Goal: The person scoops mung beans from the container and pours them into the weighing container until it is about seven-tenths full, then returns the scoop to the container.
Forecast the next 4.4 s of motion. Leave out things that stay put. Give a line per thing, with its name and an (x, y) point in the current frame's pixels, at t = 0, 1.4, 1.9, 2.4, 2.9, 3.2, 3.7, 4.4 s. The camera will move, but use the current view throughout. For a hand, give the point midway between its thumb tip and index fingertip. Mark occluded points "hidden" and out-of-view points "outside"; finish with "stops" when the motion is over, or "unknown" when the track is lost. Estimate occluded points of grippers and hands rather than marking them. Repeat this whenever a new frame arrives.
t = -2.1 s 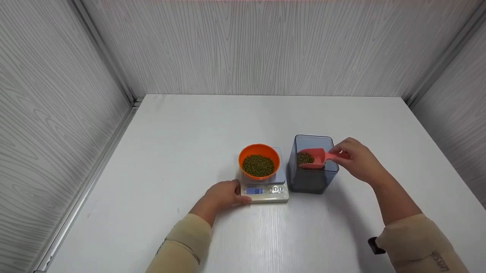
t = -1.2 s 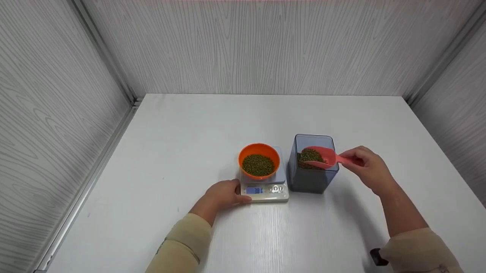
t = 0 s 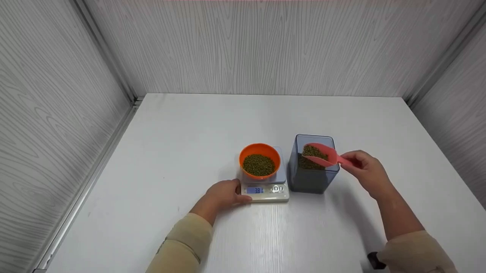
red plastic scoop: (327, 155) (299, 150) (299, 148) (296, 144) (289, 142) (287, 142) (283, 141) (283, 142)
right hand: (337, 156) (310, 148) (310, 146) (306, 143) (299, 142) (296, 141) (292, 141) (291, 141)

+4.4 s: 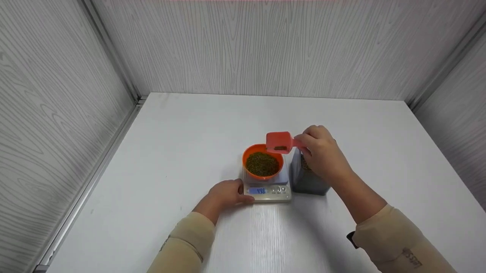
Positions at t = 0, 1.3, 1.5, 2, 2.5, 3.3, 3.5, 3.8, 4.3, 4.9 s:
red plastic scoop: (286, 143) (329, 140) (329, 151) (320, 160) (313, 162) (311, 162) (312, 161) (315, 159) (321, 159) (325, 161)
right hand: (293, 142) (339, 137) (337, 145) (325, 153) (317, 155) (313, 158) (314, 158) (319, 155) (329, 155) (336, 158)

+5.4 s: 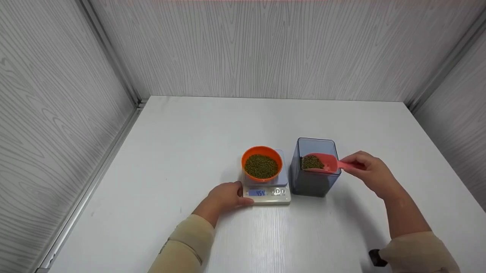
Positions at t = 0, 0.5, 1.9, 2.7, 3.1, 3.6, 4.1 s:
red plastic scoop: (329, 164) (329, 163) (299, 157) (294, 154) (292, 151) (287, 150) hidden
right hand: (338, 161) (339, 162) (310, 155) (304, 153) (300, 149) (295, 148) unknown

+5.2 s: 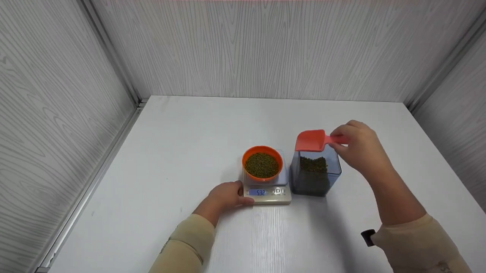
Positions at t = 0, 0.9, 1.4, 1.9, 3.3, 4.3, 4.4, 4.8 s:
red plastic scoop: (317, 140) hidden hidden (312, 165) (310, 165) (314, 163) (315, 163) (319, 162)
right hand: (328, 138) (321, 150) (317, 155) (317, 163) (313, 164) (318, 160) (320, 159) (326, 158)

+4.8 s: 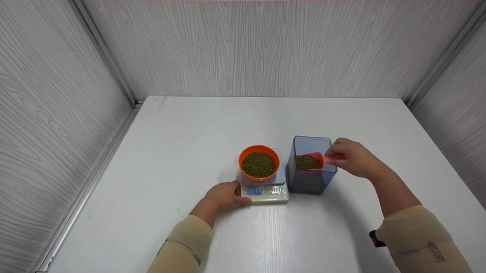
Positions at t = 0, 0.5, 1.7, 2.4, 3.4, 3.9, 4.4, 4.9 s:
red plastic scoop: (316, 160) (320, 160) (327, 158) (312, 148) (296, 152) (297, 151) (295, 149) (290, 150)
right hand: (323, 157) (328, 157) (334, 159) (321, 148) (304, 149) (305, 148) (303, 145) (298, 146)

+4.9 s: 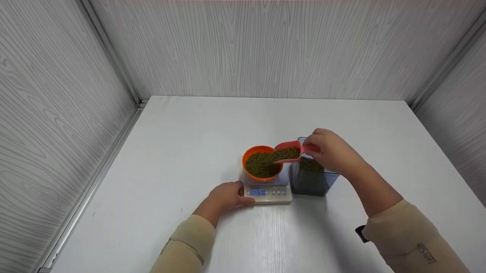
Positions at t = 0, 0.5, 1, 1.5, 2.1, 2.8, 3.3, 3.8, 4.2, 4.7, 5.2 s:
red plastic scoop: (294, 151) (289, 150) (284, 149) (286, 147) (319, 138) (319, 165) (311, 168) (311, 165) (314, 160) (320, 159) (324, 159)
right hand: (302, 147) (295, 146) (289, 144) (293, 143) (328, 136) (325, 157) (314, 165) (314, 161) (318, 156) (327, 155) (333, 157)

